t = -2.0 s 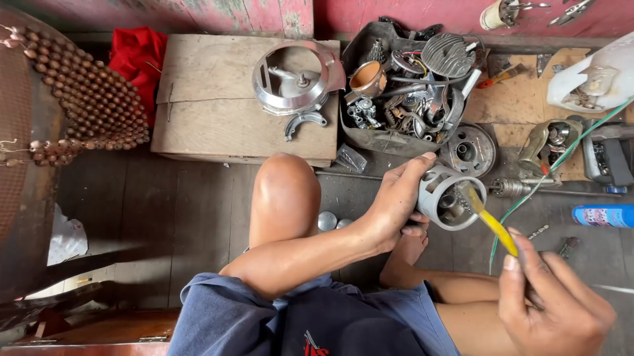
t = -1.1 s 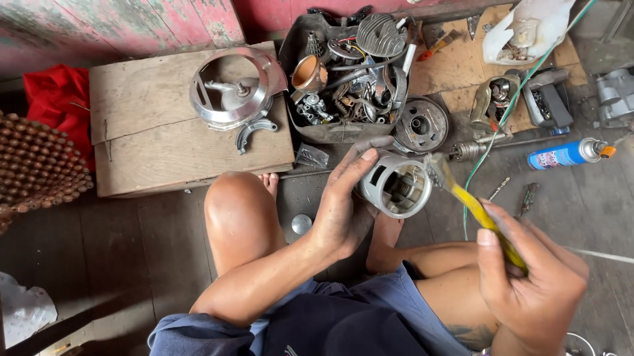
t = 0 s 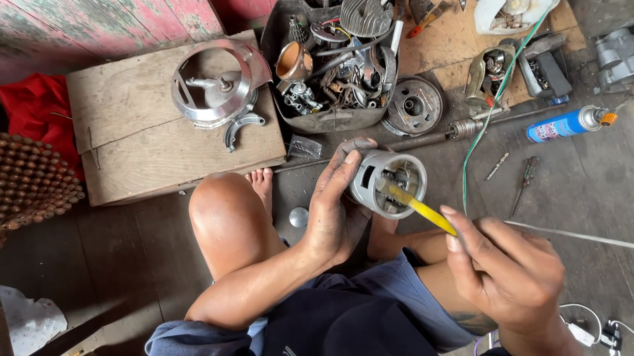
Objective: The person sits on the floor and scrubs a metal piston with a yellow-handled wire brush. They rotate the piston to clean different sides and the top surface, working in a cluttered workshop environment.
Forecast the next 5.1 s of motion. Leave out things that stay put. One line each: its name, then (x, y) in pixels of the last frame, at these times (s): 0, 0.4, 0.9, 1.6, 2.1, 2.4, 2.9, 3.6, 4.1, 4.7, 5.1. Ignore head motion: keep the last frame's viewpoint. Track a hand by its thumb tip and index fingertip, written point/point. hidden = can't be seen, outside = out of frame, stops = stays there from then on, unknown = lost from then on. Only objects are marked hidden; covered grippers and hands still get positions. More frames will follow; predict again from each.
silver metal piston: (388, 184) (386, 193) (389, 197) (375, 175) (369, 186) (374, 188) (377, 192) (378, 212) (370, 233) (343, 213) (340, 206)
yellow-handled wire brush: (430, 215) (430, 228) (456, 207) (471, 199) (439, 210) (449, 195) (436, 214) (429, 238) (418, 251) (435, 226) (423, 228)
left hand: (356, 155)/(371, 145) (367, 157)/(382, 153) (374, 159)/(387, 154) (340, 167)/(367, 145) (333, 168)/(351, 159) (338, 165)/(360, 159) (349, 159)/(371, 154) (374, 168)/(388, 186) (369, 190)/(373, 211) (326, 168)/(341, 178) (316, 167)/(339, 173)
right hand: (460, 229)/(453, 213) (460, 240)/(450, 220) (490, 219)/(482, 203) (485, 217)/(487, 196) (457, 230)/(455, 208) (467, 214)/(466, 193) (460, 230)/(459, 209) (464, 247)/(450, 230) (456, 264)/(431, 240) (471, 232)/(455, 220) (455, 234)/(443, 220)

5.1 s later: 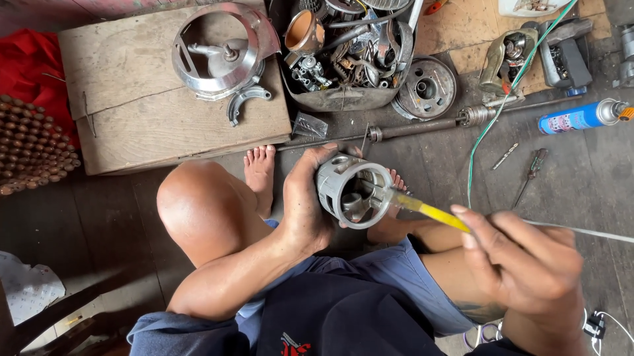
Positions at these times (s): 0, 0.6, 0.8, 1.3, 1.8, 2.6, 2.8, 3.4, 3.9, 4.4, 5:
silver metal piston: (354, 190) (361, 179) (379, 169) (379, 150) (387, 155) (388, 159) (390, 160) (400, 170) (387, 197) (378, 194) (379, 198)
yellow-handled wire brush: (441, 217) (442, 210) (500, 200) (443, 196) (422, 206) (447, 197) (449, 198) (529, 196) (503, 205) (421, 241) (414, 253)
left hand: (331, 146)/(356, 154) (332, 139)/(360, 150) (356, 146)/(363, 154) (354, 152)/(351, 137) (350, 146)/(354, 155) (355, 146)/(380, 153) (354, 147)/(379, 152) (416, 198)/(379, 135) (352, 181)/(415, 164) (361, 144)/(397, 183) (373, 144)/(395, 190)
right hand: (474, 225)/(463, 210) (474, 220)/(464, 206) (520, 213)/(519, 194) (462, 217)/(457, 198) (445, 223)/(439, 204) (470, 217)/(467, 195) (475, 216)/(470, 197) (535, 216)/(544, 186) (511, 226)/(514, 198) (442, 248)/(432, 229) (437, 258)/(429, 242)

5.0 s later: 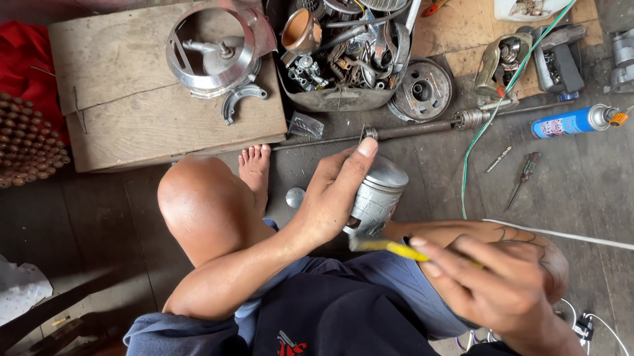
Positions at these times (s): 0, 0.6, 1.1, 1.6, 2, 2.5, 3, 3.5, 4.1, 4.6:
silver metal piston: (374, 197) (372, 204) (373, 203) (375, 205) (373, 205) (374, 210) (371, 208) (375, 203) (377, 202) (369, 189)
yellow-handled wire brush: (408, 252) (413, 246) (435, 226) (399, 259) (408, 258) (436, 239) (451, 226) (457, 196) (466, 203) (433, 220)
left hand: (369, 142)/(391, 189) (379, 142)/(398, 200) (380, 139)/(390, 186) (382, 147)/(402, 198) (378, 145)/(393, 200) (379, 144)/(410, 206) (376, 139)/(414, 203) (388, 156)/(402, 200) (377, 145)/(412, 186) (367, 132)/(375, 159)
right hand: (432, 258)/(424, 242) (436, 250)/(425, 240) (458, 238)/(450, 219) (427, 266)/(411, 248) (434, 265)/(418, 245) (460, 251)/(449, 231) (471, 236)/(463, 217) (477, 215)/(464, 196) (482, 221)/(475, 214) (461, 229)/(458, 220)

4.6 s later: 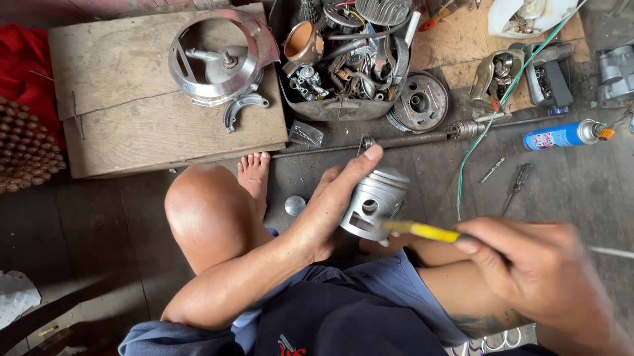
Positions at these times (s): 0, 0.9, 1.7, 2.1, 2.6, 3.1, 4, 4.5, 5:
silver metal piston: (374, 203) (374, 212) (377, 214) (377, 217) (375, 216) (374, 215) (375, 219) (373, 218) (378, 206)
yellow-handled wire brush: (436, 233) (444, 227) (448, 229) (434, 246) (439, 240) (418, 267) (424, 259) (454, 225) (438, 237)
left hand: (375, 148)/(380, 173) (376, 148)/(399, 203) (384, 164)/(395, 198) (389, 170)/(382, 206) (383, 163)/(374, 202) (380, 165)/(370, 204) (380, 168)/(383, 206) (377, 162)/(398, 182) (357, 149)/(358, 174)
right hand: (463, 243)/(460, 233) (464, 235)/(463, 232) (475, 238)/(468, 235) (478, 261)/(436, 256) (462, 249)/(455, 250) (438, 266)/(441, 266) (442, 260)/(418, 251) (479, 229)/(472, 227) (452, 245)/(447, 247)

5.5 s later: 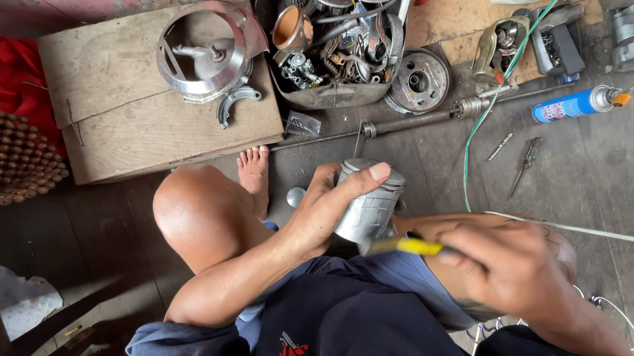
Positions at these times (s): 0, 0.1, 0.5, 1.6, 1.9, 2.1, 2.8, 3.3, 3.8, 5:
silver metal piston: (369, 202) (370, 200) (367, 201) (372, 201) (371, 205) (368, 202) (369, 197) (370, 197) (369, 200) (365, 183)
yellow-handled wire brush: (420, 247) (429, 233) (449, 214) (435, 227) (411, 259) (412, 256) (444, 213) (423, 238) (441, 224) (436, 238)
left hand: (384, 168)/(383, 182) (384, 165)/(370, 174) (381, 166)/(399, 179) (360, 147)/(405, 180) (372, 162)/(402, 188) (368, 155)/(400, 185) (359, 143)/(391, 173) (362, 145)/(393, 176) (357, 143)/(396, 169) (336, 127)/(402, 156)
right hand: (442, 243)/(440, 248) (457, 231)/(457, 230) (475, 218)/(472, 216) (483, 241)/(458, 236) (437, 257)/(433, 253) (434, 255)/(435, 249) (474, 218)/(468, 218) (465, 240)/(449, 250) (465, 231)/(464, 228) (462, 250)/(443, 231)

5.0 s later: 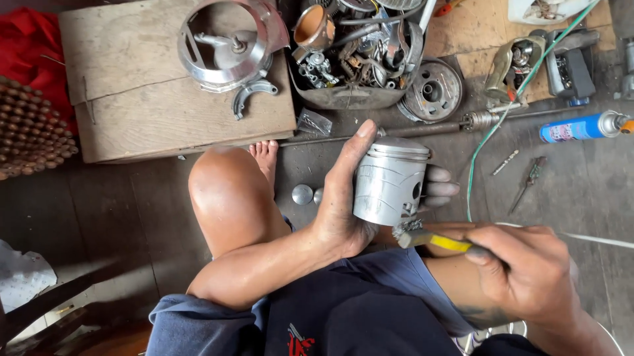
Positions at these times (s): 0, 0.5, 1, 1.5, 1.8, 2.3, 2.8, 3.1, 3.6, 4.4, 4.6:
silver metal piston: (390, 182) (382, 180) (383, 184) (387, 165) (392, 184) (392, 192) (391, 188) (391, 184) (387, 180) stops
yellow-handled wire brush: (451, 243) (463, 222) (475, 215) (517, 213) (482, 208) (439, 255) (446, 248) (457, 235) (469, 228) (464, 225) (446, 234)
left hand: (367, 125)/(430, 159) (347, 123)/(420, 151) (352, 128)/(423, 150) (369, 124)/(415, 138) (377, 144)/(403, 174) (384, 149)/(390, 194) (378, 150)/(376, 190) (376, 153)/(403, 158) (367, 150)/(402, 149) (368, 144)/(412, 156) (368, 144)/(407, 154)
right hand: (477, 256)/(457, 237) (483, 232)/(474, 228) (496, 222)/(483, 227) (540, 223)/(515, 223) (509, 218)/(501, 214) (469, 262)/(461, 247) (472, 256)/(469, 241) (483, 239)/(462, 226) (494, 235)/(493, 226) (488, 228)/(485, 222) (470, 236)/(467, 231)

